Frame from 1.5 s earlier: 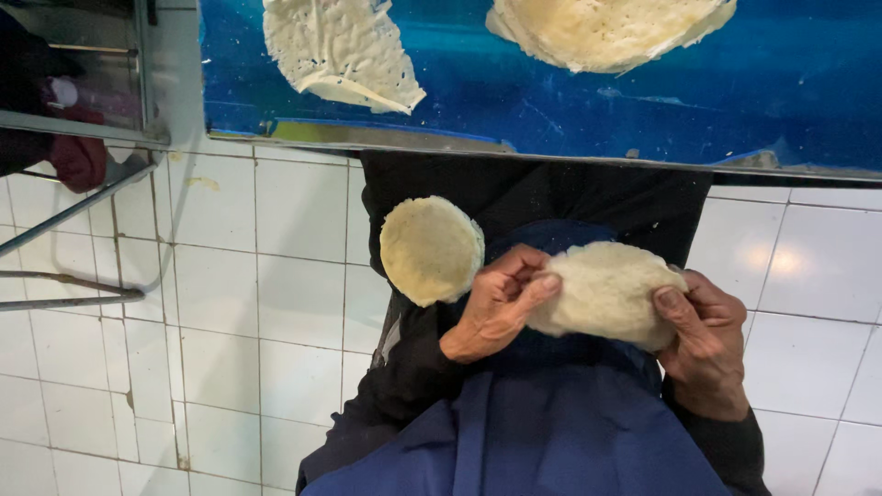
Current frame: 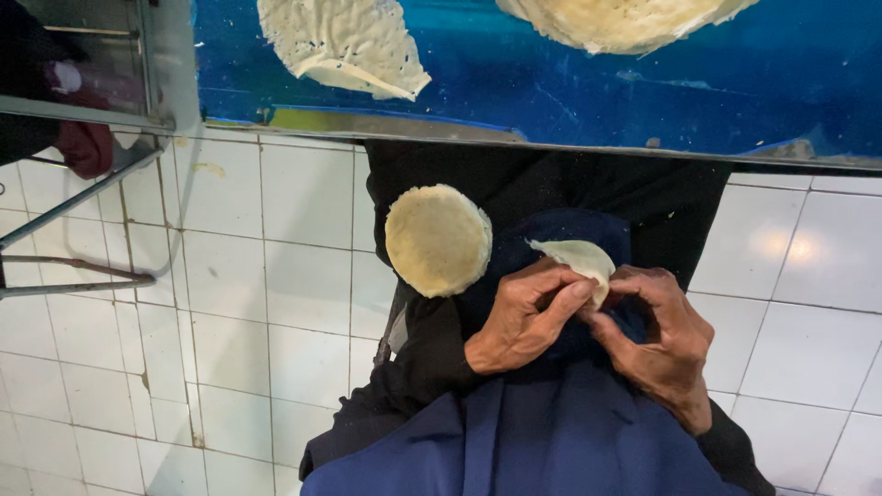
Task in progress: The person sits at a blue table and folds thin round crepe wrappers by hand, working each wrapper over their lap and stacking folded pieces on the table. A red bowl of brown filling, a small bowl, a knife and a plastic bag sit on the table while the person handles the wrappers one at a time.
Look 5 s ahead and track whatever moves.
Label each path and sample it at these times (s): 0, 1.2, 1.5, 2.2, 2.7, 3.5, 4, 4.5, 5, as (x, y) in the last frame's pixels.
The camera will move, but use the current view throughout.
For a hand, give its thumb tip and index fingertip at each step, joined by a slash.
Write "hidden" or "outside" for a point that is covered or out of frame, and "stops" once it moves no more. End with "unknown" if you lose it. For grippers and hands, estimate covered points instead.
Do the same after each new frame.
left hand: (586, 290)/(592, 284) (596, 310)/(592, 294) (597, 317)/(599, 299) (580, 296)/(586, 275) (593, 300)/(589, 277) (583, 294)/(587, 282) (582, 293)/(588, 283) (583, 289)/(592, 276) (583, 273)/(592, 255)
right hand: (586, 309)/(613, 280) (620, 306)/(609, 287) (607, 294)/(601, 281) (601, 310)/(599, 288) (608, 304)/(599, 293) (602, 303)/(607, 287) (599, 303)/(605, 287) (601, 299)/(610, 280) (588, 305)/(609, 281)

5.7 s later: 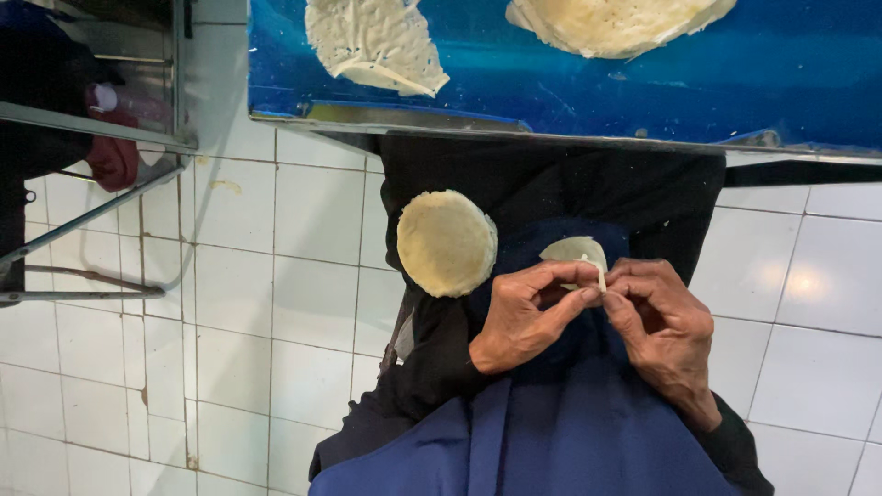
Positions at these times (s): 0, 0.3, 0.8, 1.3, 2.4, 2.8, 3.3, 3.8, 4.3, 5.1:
thin round crepe wrapper: (582, 262) (588, 267) (589, 268) (584, 266) (578, 263) (573, 260) (562, 254) (580, 225) (555, 219) (539, 236)
left hand: (588, 294)/(592, 269) (592, 305)/(594, 272) (592, 303)/(592, 277) (591, 300)/(589, 283) (577, 285)/(574, 276) (569, 274)/(567, 265) (564, 268)/(562, 260) (576, 311)/(572, 275) (563, 264)/(533, 219) (540, 286)/(531, 238)
right hand: (608, 297)/(609, 287) (615, 296)/(608, 288) (614, 296)/(607, 291) (612, 290)/(607, 286) (609, 291)/(604, 282) (597, 279)/(603, 269) (588, 273)/(582, 266) (608, 254)/(602, 245) (586, 255)/(580, 234) (548, 281)/(554, 266)

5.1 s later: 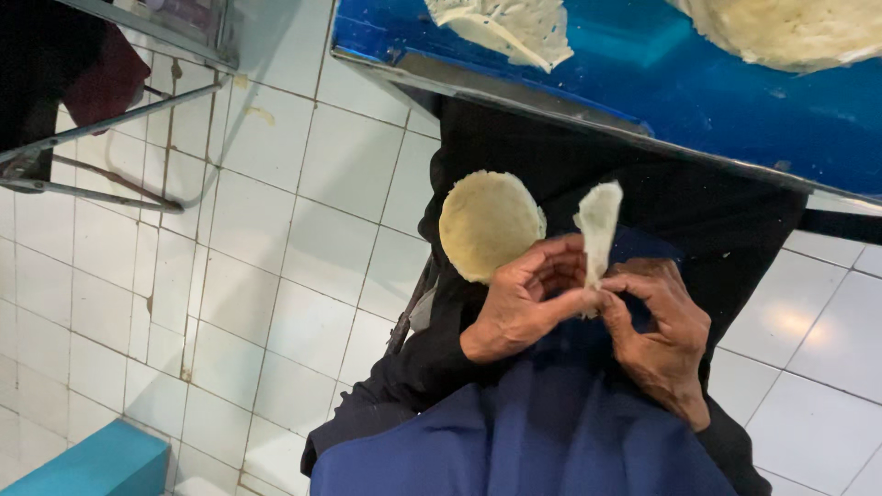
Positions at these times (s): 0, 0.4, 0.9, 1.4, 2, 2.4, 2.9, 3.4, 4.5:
thin round crepe wrapper: (598, 241) (596, 256) (587, 259) (601, 266) (607, 270) (605, 270) (611, 265) (611, 267) (615, 258)
left hand: (587, 293)/(588, 241) (589, 294)/(592, 255) (589, 292)/(589, 268) (596, 294)/(595, 277) (593, 288)/(591, 276) (596, 282)/(595, 271) (599, 283)/(597, 275) (594, 279)/(598, 269) (602, 284)/(601, 272)
right hand: (596, 289)/(609, 276) (623, 296)/(617, 286) (611, 299)/(613, 285) (624, 297)/(621, 286) (623, 288)/(622, 282) stops

